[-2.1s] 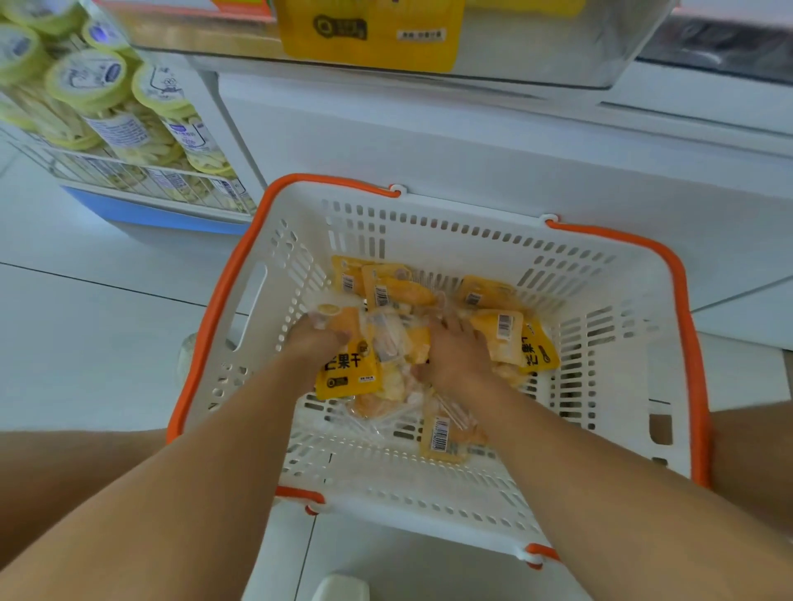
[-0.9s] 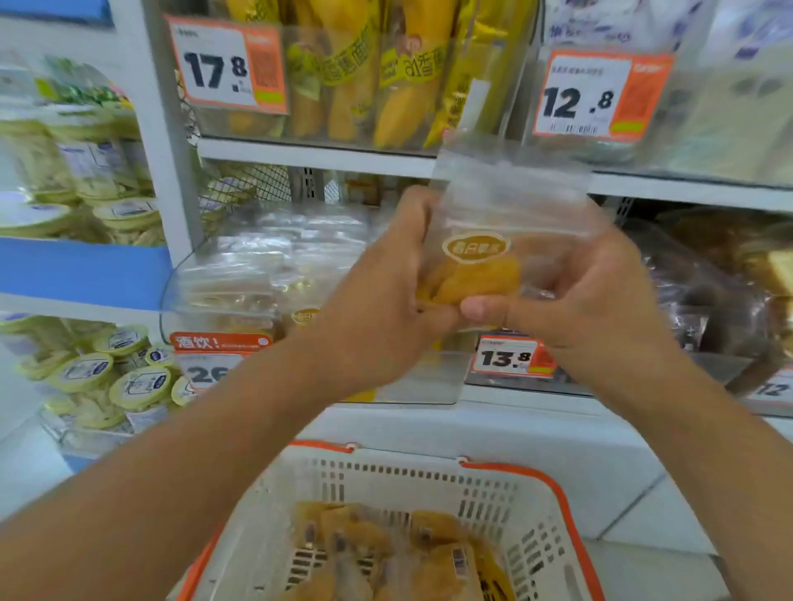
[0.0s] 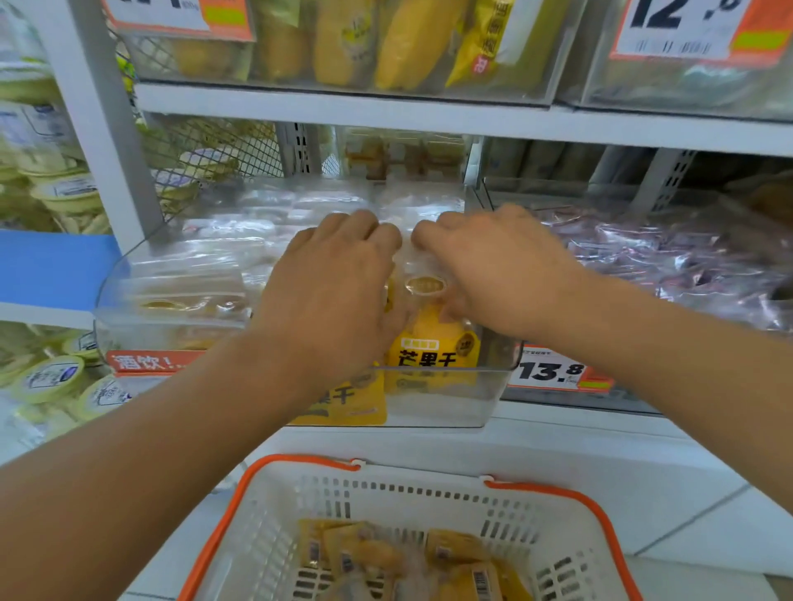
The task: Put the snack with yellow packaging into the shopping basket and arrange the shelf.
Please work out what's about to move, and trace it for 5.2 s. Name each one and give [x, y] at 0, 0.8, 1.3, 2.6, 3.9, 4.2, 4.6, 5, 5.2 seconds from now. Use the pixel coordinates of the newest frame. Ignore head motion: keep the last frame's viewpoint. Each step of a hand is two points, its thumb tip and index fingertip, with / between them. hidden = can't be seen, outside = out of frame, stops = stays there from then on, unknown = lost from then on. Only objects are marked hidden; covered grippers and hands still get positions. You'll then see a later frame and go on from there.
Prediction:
yellow dried mango packets: [431, 316] [438, 346] stops
left hand: [416, 287]/[392, 247] [429, 577]/[416, 542] outside/[307, 583] outside/[317, 596] outside outside outside outside outside/[401, 599]
right hand: [439, 315]/[420, 243] outside/[475, 588] outside/[451, 581] outside outside outside outside [443, 568]/[460, 570] [428, 543]/[417, 561]

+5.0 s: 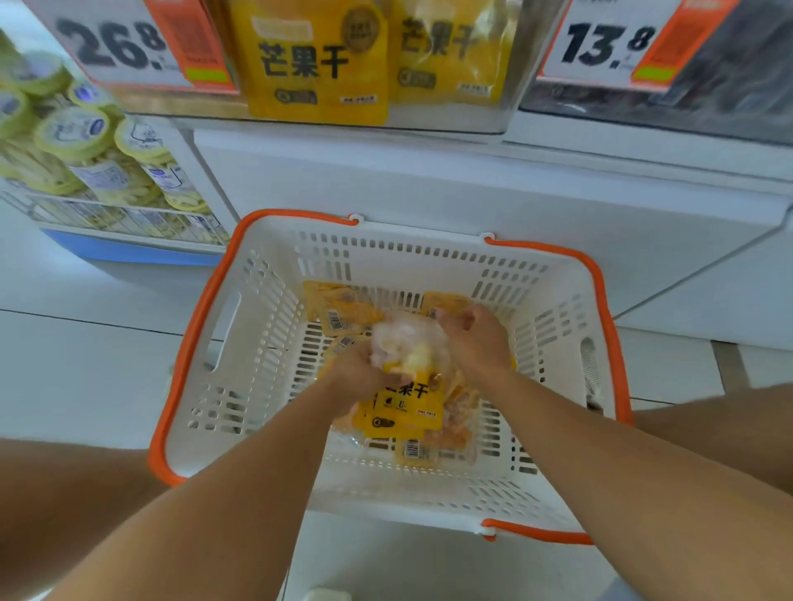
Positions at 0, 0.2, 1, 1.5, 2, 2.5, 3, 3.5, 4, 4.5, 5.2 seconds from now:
yellow dried mango packets: [406, 375] [407, 341] outside [459, 30] [450, 71] [447, 62] [461, 69] stops
yellow dried mango packets: hidden hidden hidden hidden hidden hidden hidden hidden hidden [439, 337] [409, 343]
left hand: [412, 379]/[394, 357] [406, 341]/[398, 326] outside outside outside outside outside [333, 369]/[318, 344] [357, 383]/[307, 362] [330, 348]/[330, 360] [363, 352]/[365, 341]
right hand: [437, 309]/[451, 316] [426, 278]/[414, 304] unknown

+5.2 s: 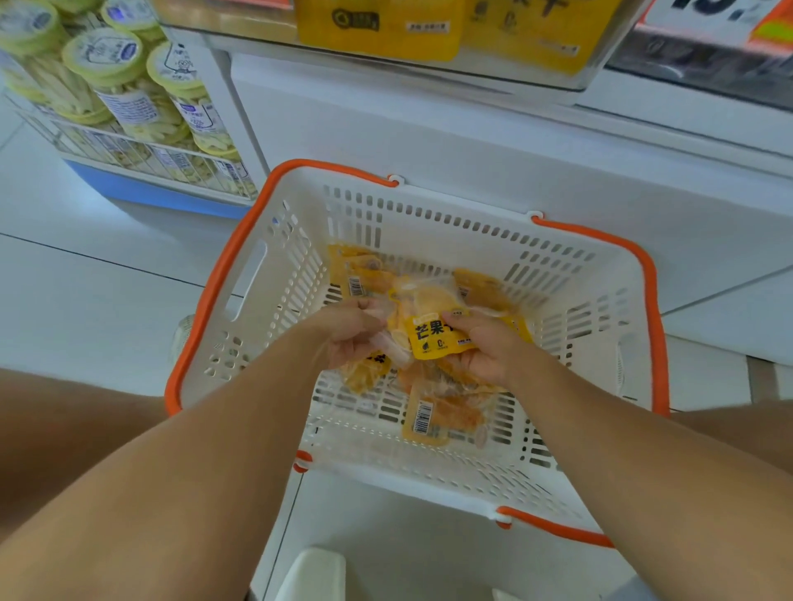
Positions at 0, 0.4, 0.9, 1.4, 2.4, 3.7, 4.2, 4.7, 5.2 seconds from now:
yellow dried mango packets: [431, 320] [422, 334] [416, 329] [369, 342] [531, 160] outside outside outside outside
left hand: [383, 324]/[386, 313] [378, 315]/[390, 304] [416, 286]/[408, 297] [379, 310]/[334, 302] [563, 170]/outside outside outside outside outside
right hand: [438, 318]/[438, 317] [431, 335]/[431, 326] [421, 330]/[432, 330] [440, 387]/[440, 346] [581, 12]/[570, 54] outside outside outside outside

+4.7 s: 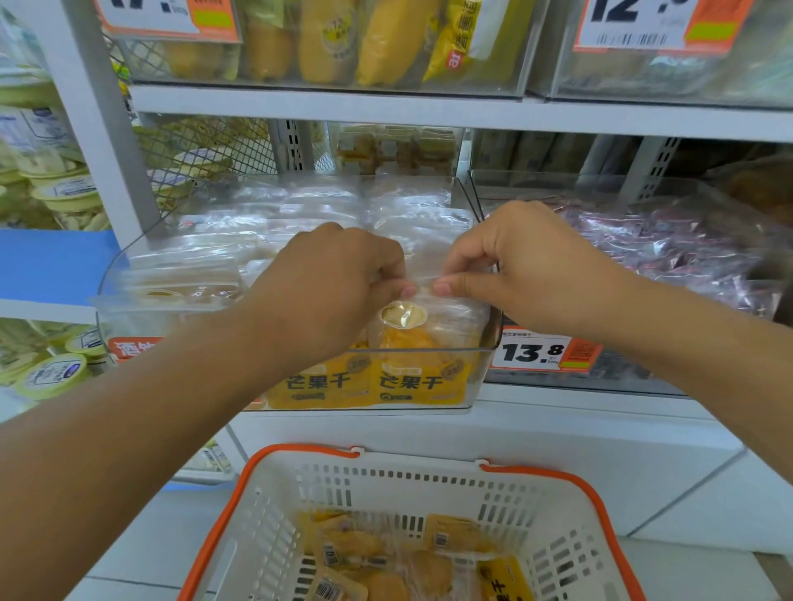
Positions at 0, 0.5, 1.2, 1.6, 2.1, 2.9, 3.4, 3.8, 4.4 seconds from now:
yellow dried mango packets: [425, 341] [421, 341] [420, 419] stops
clear plastic shelf bin: [304, 295] [304, 295] [304, 295] [304, 295] [318, 293] [332, 317] [358, 356] stops
left hand: [417, 277]/[399, 292] [418, 319]/[408, 254] [396, 316]/[388, 249] [289, 379]/[271, 357] [265, 334]/[266, 352] [225, 421]/[230, 423] outside/[237, 599] outside/[268, 587] outside
right hand: [429, 283]/[440, 291] [439, 324]/[440, 272] [437, 312]/[446, 234] [452, 431]/[436, 396] [444, 349]/[432, 365] [437, 405]/[428, 415] outside/[404, 575] outside/[454, 582] outside

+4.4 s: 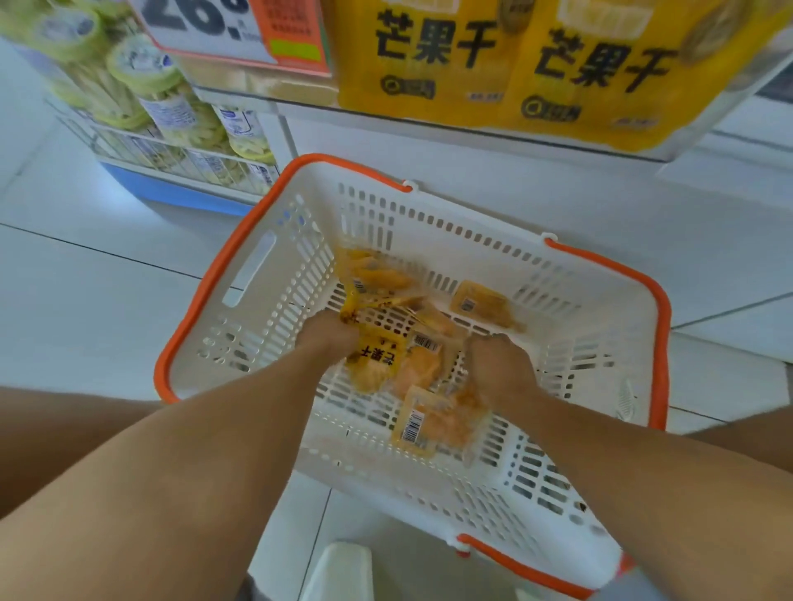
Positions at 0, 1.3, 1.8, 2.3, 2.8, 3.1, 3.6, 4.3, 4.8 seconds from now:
yellow dried mango packets: hidden [401, 306] [391, 385] [371, 343] [380, 330] [450, 332] hidden outside outside
left hand: [343, 336]/[342, 343] [399, 289]/[405, 298] [398, 408]/[388, 361] [389, 363]/[364, 347] [407, 343]/[379, 304] [417, 324]/[401, 295] unknown
right hand: [484, 360]/[476, 355] [421, 330]/[427, 322] [428, 360]/[424, 334] [420, 429]/[435, 417] [485, 361]/[478, 353] [514, 306]/[489, 310] unknown

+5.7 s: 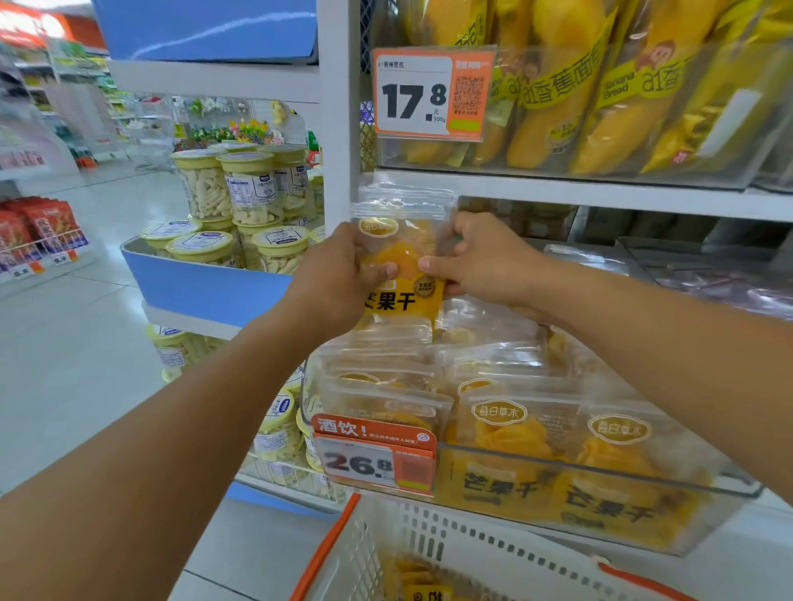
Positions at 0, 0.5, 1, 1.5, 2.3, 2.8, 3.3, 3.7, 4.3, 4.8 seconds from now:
yellow dried mango packets: [400, 258] [400, 271] [400, 282] [393, 287] hidden hidden hidden hidden hidden hidden
left hand: [396, 262]/[374, 245] [397, 276]/[353, 285] [394, 281]/[359, 274] [390, 281]/[353, 275] outside outside outside outside outside outside
right hand: [414, 266]/[426, 252] [404, 283]/[422, 283] [406, 267]/[436, 258] [408, 272]/[441, 261] outside outside outside outside outside outside

